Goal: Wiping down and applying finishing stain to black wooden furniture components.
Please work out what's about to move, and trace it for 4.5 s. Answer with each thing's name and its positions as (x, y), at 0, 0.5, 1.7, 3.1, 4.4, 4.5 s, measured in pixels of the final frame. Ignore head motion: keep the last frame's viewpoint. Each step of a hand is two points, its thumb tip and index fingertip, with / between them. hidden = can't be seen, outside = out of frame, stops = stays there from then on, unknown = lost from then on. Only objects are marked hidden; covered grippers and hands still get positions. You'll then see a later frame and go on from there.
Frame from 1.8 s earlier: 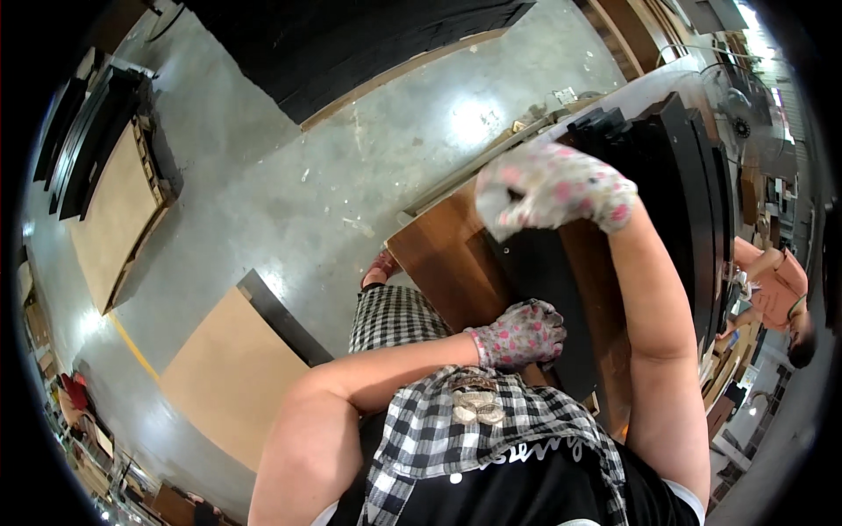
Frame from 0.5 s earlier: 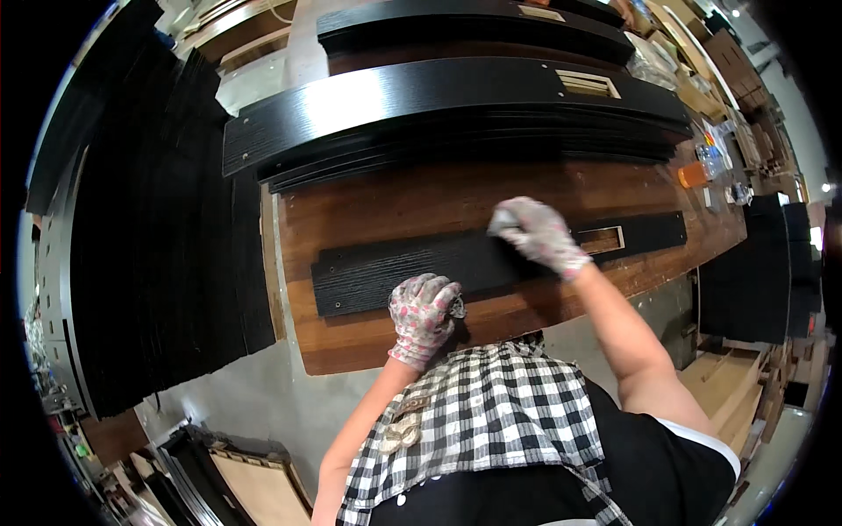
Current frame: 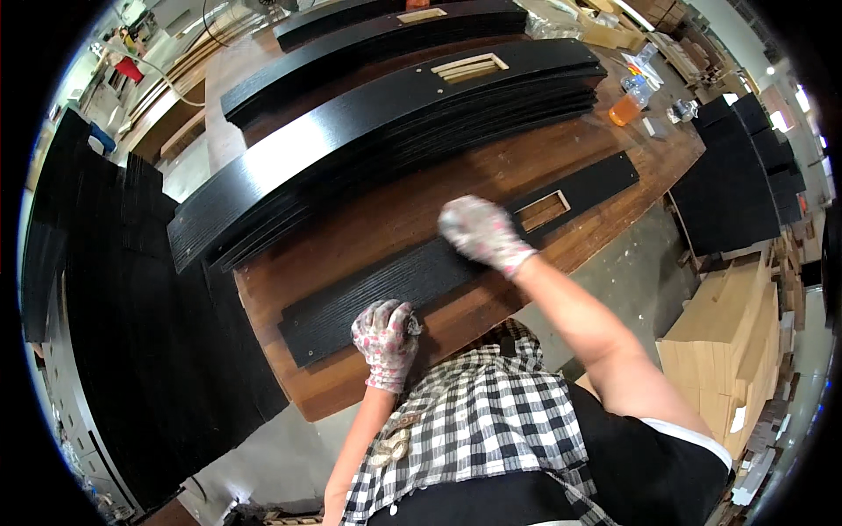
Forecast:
long black board with rectangular cutout: (471, 247) (471, 247) (472, 264) (561, 210) stops
crumpled grey rag: (410, 325) (443, 276) (282, 326) (594, 176) (662, 170) (662, 170)
small white wiping pad: (450, 221) (500, 206) (613, 157) (565, 173) (657, 129) (658, 131)
left hand: (408, 324)/(408, 307) (431, 280)/(430, 262) (281, 325)/(265, 318) (510, 233)/(497, 205) (531, 260)/(504, 208) (530, 260)/(504, 208)
right hand: (446, 221)/(453, 221) (485, 214)/(489, 212) (612, 158)/(613, 152) (551, 197)/(550, 180) (651, 132)/(656, 127) (651, 133)/(657, 128)

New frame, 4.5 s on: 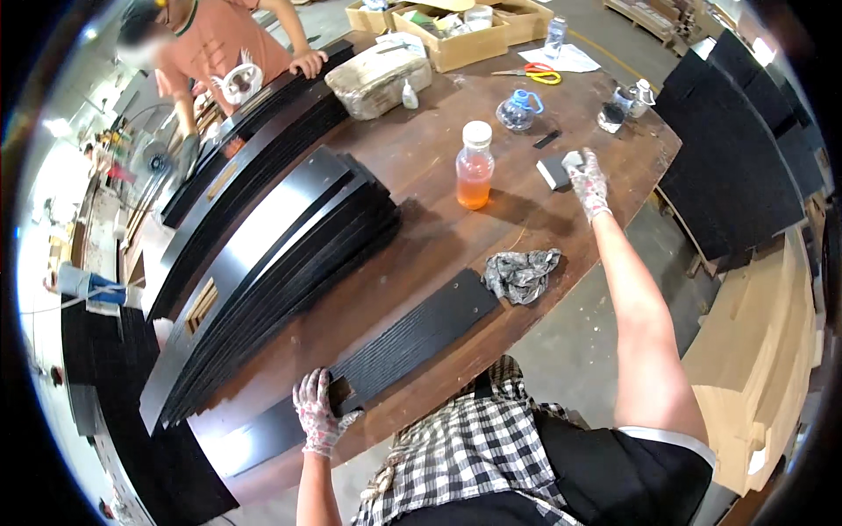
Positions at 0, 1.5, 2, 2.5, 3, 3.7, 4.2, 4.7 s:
long black board with rectangular cutout: (313, 412) (293, 411) (294, 409) (288, 421) stops
crumpled grey rag: (521, 275) (521, 275) (547, 263) (536, 260) stops
clear bottle top with blue cap: (518, 109) (518, 109) (518, 109) (512, 112) (553, 96) (560, 108) stops
small cup of black filler: hidden hidden hidden (493, 133) (493, 133) (524, 157) (531, 270) (378, 426)
flat black scraper blade: (547, 138) (547, 138) (547, 138) (547, 138) (547, 138) (536, 156) (553, 129) (344, 401)
left hand: (363, 411)/(322, 372) (330, 364)/(326, 341) (381, 369)/(372, 347) (523, 266)/(523, 245) (515, 160)/(493, 142) (547, 160)/(504, 128) (561, 283)/(510, 236) (391, 453)/(348, 428)
right hand: (568, 162)/(581, 147) (470, 273)/(478, 257) (499, 244)/(497, 236) (505, 101)/(506, 87) (547, 95)/(544, 84) (532, 158)/(527, 157) (547, 140)/(550, 135) (359, 391)/(349, 382)

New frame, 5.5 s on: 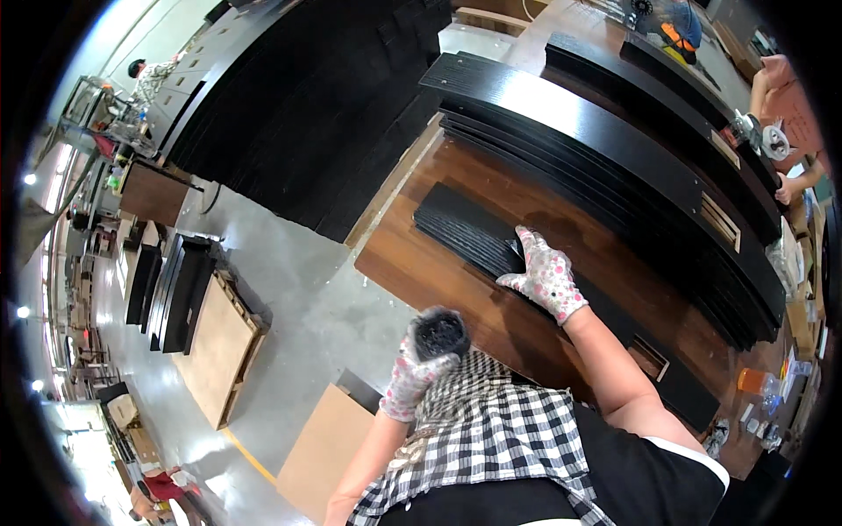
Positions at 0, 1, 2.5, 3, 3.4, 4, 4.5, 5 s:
long black board with rectangular cutout: (579, 309) (565, 333) (580, 341) stops
small cup of black filler: (439, 335) (384, 279) (389, 317) (382, 325) (379, 335) (379, 338) (379, 323) (369, 327)
flat black scraper blade: (517, 247) (514, 279) (397, 298) (388, 301) (386, 316) (405, 333) (411, 330) (430, 305)
left hand: (457, 360)/(440, 310) (386, 298)/(396, 255) (376, 331)/(398, 283) (364, 331)/(400, 298) (362, 339)/(398, 309) (361, 340)/(399, 312) (359, 331)/(398, 301) (349, 334)/(392, 310)
right hand: (506, 280)/(525, 229) (497, 312)/(530, 272) (409, 333)/(409, 313) (401, 333)/(397, 321) (397, 345)/(393, 331) (398, 350)/(398, 337) (417, 352)/(418, 336) (430, 340)/(435, 313)

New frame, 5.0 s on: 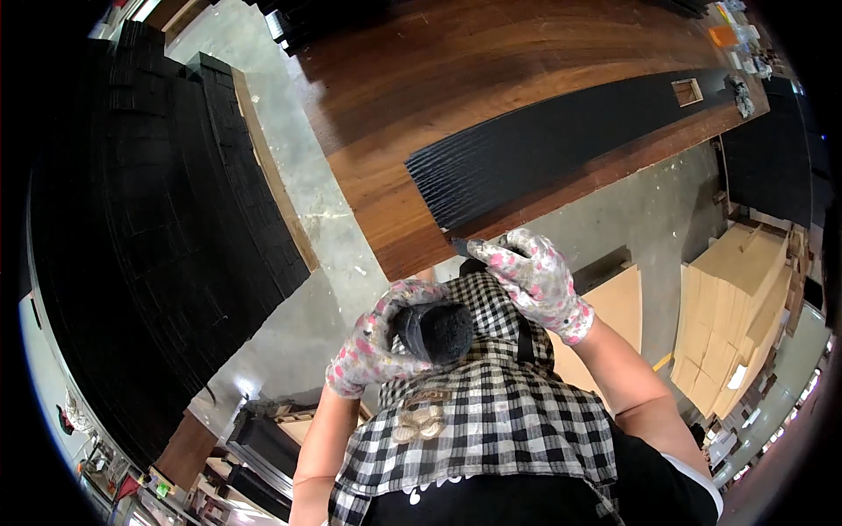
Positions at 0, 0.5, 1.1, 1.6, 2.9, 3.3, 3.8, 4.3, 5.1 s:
small cup of black filler: (435, 331) (428, 311) (411, 277) (411, 275) (420, 264) (422, 263) (421, 253) (419, 248) (419, 244)
flat black scraper blade: (464, 247) (458, 235) (456, 239) (448, 243) (446, 233) (456, 236) (440, 221) (463, 229) (433, 237)
left hand: (442, 371)/(435, 296) (432, 354)/(426, 271) (409, 319)/(416, 241) (402, 320)/(418, 235) (397, 307)/(417, 232) (398, 300)/(416, 229) (393, 288)/(409, 214) (391, 279)/(409, 208) (386, 273)/(405, 198)
right hand: (497, 270)/(474, 246) (492, 258)/(468, 238) (492, 264)/(473, 250) (473, 271)/(458, 249) (470, 261)/(455, 236) (480, 268)/(468, 242) (460, 255)/(455, 229) (476, 264)/(473, 241) (459, 269)/(444, 247)

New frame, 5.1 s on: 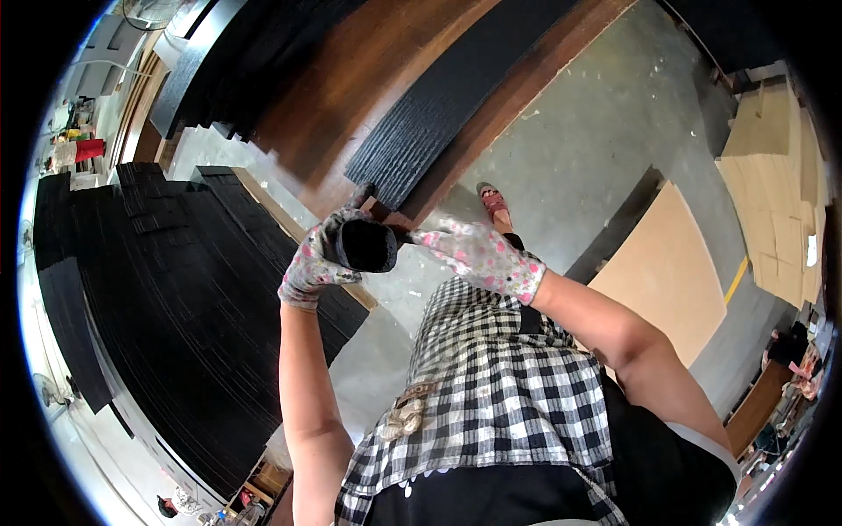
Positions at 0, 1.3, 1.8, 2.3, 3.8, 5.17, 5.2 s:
long black board with rectangular cutout: (497, 46) (502, 155) (495, 168) (517, 140) (548, 259) (525, 251) (526, 254)
small cup of black filler: (366, 245) (291, 376) stops
flat black scraper blade: (404, 235) (385, 166) (409, 141) (412, 138) (384, 319) (402, 266) (401, 268)
left hand: (360, 282)/(363, 213) (336, 311)/(299, 321) (403, 303)/(374, 314) (373, 328)/(364, 326) (511, 290)/(471, 267) (478, 344)/(451, 325) (479, 344)/(453, 325)
right hand: (444, 255)/(417, 240) (404, 173)/(383, 162) (429, 151)/(407, 138) (428, 148)/(408, 135) (403, 301)/(379, 317) (423, 265)/(406, 264) (420, 266)/(404, 264)

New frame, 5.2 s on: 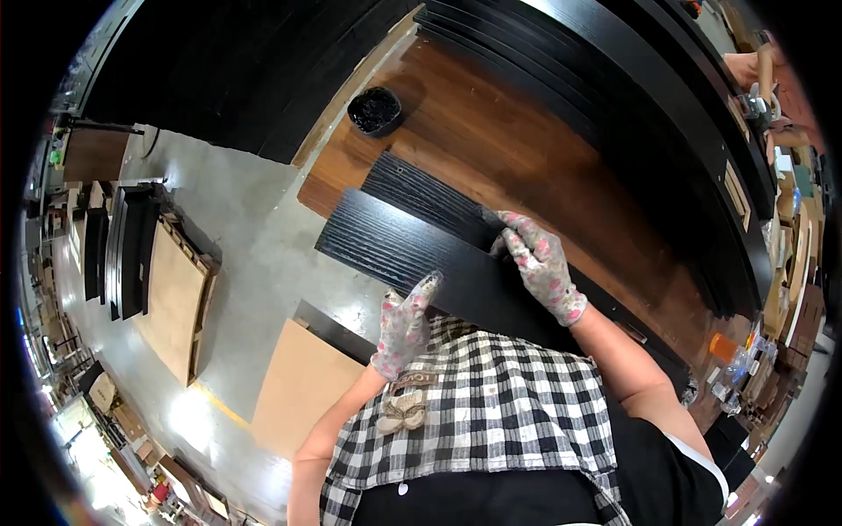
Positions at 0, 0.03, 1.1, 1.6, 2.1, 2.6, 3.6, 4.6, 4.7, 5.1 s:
long black board with rectangular cutout: (553, 322) (551, 323) (558, 320) (569, 311) (556, 308) stops
small cup of black filler: (375, 112) (375, 112) (375, 112) (375, 112) (375, 112) (375, 112) (375, 112) (441, 156) (469, 200) (525, 313)
flat black scraper blade: (492, 217) (493, 217) (467, 207) (445, 219) (440, 221) (443, 216) (470, 149) (497, 137) (514, 175) (542, 280)
left hand: (412, 312)/(437, 281) (410, 313)/(435, 282) (407, 274)/(410, 270) (433, 300)/(445, 280) (434, 301)/(447, 280) (438, 296)/(451, 274) (457, 277)/(463, 264) (398, 242)/(397, 194) (430, 262)/(425, 194) (480, 329)/(502, 255)
right hand: (503, 238)/(494, 220) (505, 236)/(495, 218) (495, 226)/(475, 202) (486, 228)/(453, 216) (482, 227)/(447, 218) (485, 225)/(452, 215) (478, 164)/(474, 148) (493, 167)/(487, 158) (509, 207)/(505, 194) (531, 309)/(539, 289)

